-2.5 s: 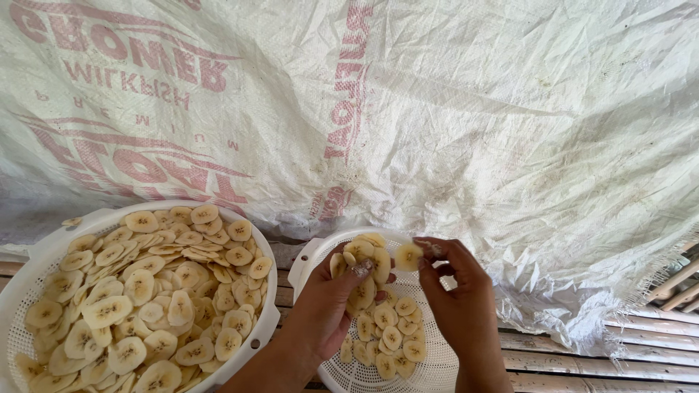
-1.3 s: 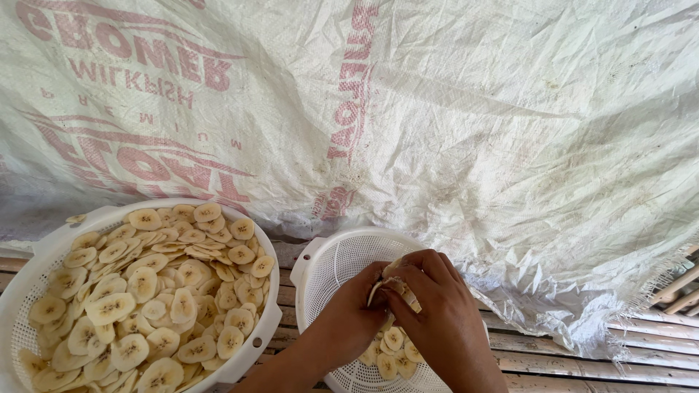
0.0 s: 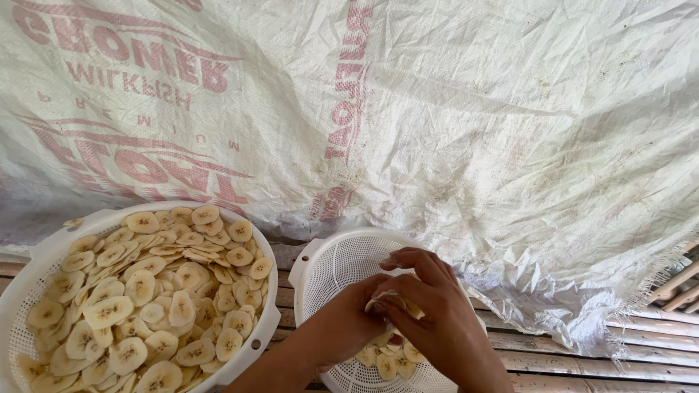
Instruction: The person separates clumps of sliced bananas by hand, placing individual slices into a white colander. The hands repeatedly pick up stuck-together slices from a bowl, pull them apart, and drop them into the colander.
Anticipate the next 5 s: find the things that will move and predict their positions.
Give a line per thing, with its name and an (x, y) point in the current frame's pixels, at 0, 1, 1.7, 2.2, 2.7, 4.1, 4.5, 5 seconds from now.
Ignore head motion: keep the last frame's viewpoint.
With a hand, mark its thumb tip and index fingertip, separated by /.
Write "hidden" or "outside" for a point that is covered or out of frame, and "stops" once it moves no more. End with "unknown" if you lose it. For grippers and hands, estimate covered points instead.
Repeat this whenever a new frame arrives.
clump of banana slices: (393, 306) (382, 288) (379, 279) (385, 283) (389, 278) (380, 268) (366, 254) (376, 261)
left hand: (394, 319)/(409, 295) (379, 291)/(387, 271) (371, 270)/(386, 262) (376, 288)/(396, 257) (373, 274)/(388, 260) (370, 289)/(377, 234) (356, 275)/(359, 227) (359, 263)/(372, 230)
right hand: (383, 307)/(380, 288) (414, 271)/(408, 251) (419, 275)/(412, 255) (415, 272)/(409, 257) (422, 274)/(417, 259) (400, 282)/(390, 263) (383, 296)/(377, 269) (417, 262)/(410, 248)

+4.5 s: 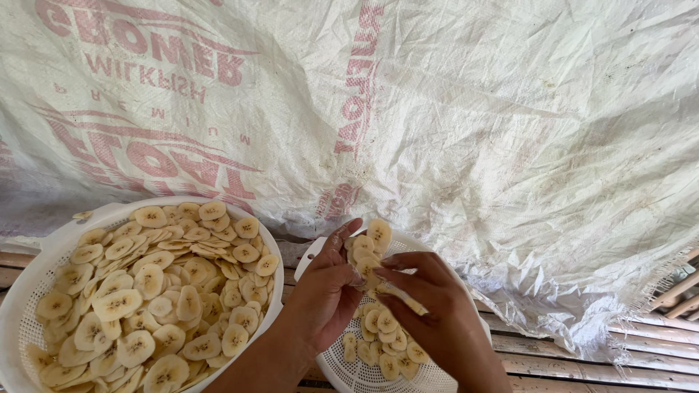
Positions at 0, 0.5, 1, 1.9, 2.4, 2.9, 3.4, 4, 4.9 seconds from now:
clump of banana slices: (368, 254) (378, 262) (385, 278) (363, 268) (379, 286) (368, 274) (375, 265) (382, 268) (391, 281)
left hand: (358, 275)/(361, 227) (361, 263)/(375, 231) (383, 280)/(392, 246) (366, 260)/(372, 251) (388, 282)/(385, 275) (376, 257)/(378, 256) (368, 287)/(375, 232) (375, 282)/(379, 241) (385, 285)/(400, 263)
right hand: (385, 297)/(379, 270) (419, 263)/(412, 249) (425, 262)/(421, 242) (421, 270)/(418, 258) (413, 275)/(405, 258) (420, 269)/(419, 256) (386, 295)/(382, 267) (397, 292)/(389, 265) (408, 281)/(401, 261)

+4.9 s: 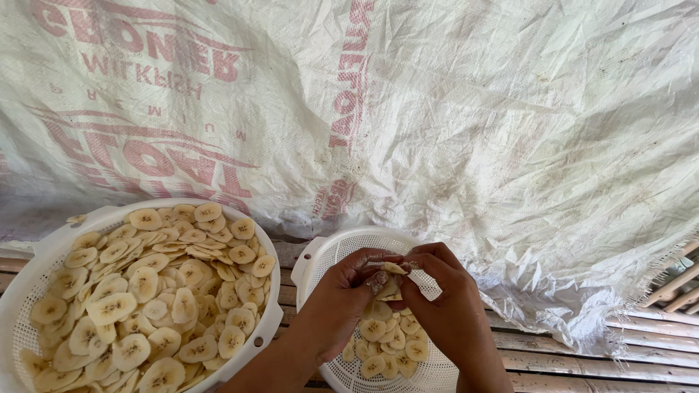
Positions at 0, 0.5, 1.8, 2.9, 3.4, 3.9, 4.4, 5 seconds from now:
clump of banana slices: (387, 279) (372, 264) (354, 279) hidden hidden hidden hidden hidden
clump of banana slices: hidden hidden hidden hidden hidden hidden (213, 192) (347, 221)
left hand: (381, 283)/(395, 261) (368, 277)/(374, 253) (349, 255)/(357, 243) (362, 267)/(362, 215) (320, 243)/(328, 201) (198, 253)/(227, 236) (211, 201)/(218, 188) (348, 235)/(347, 217)
right hand: (403, 279)/(397, 259) (422, 263)/(424, 257) (425, 264)/(429, 247) (389, 285)/(386, 271) (415, 266)/(408, 253) (415, 261)/(413, 256) (410, 265)/(407, 258) (403, 270)/(404, 244)

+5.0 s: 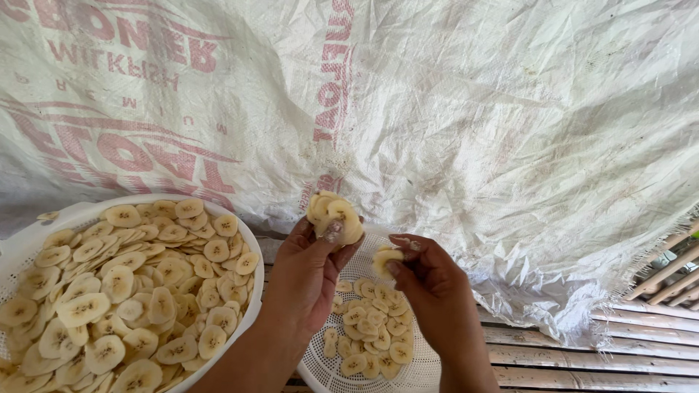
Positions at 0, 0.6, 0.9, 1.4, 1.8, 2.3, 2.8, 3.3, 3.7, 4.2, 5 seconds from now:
clump of banana slices: (334, 217) (342, 236) (336, 235) (350, 242) (369, 261) (350, 236) (370, 251) (365, 255) (376, 268) (364, 256) (361, 260)
left hand: (335, 232)/(334, 213) (352, 252)/(344, 226) (354, 253)/(340, 223) (362, 264)/(355, 231) (374, 278)/(372, 249) (335, 251)/(347, 226) (353, 260)/(369, 243) (360, 263)/(370, 238) (363, 263)/(378, 257) (344, 254)/(363, 242) (345, 251)/(361, 244)
right hand: (393, 267)/(393, 240) (395, 268)/(389, 243) (391, 268)/(389, 247) (404, 258)/(400, 248) (386, 269)/(393, 234) (405, 259)/(402, 254) (383, 274)/(386, 255) (409, 261)/(407, 245) (386, 272)/(391, 254) (418, 251)/(416, 244) (422, 249)/(428, 240)

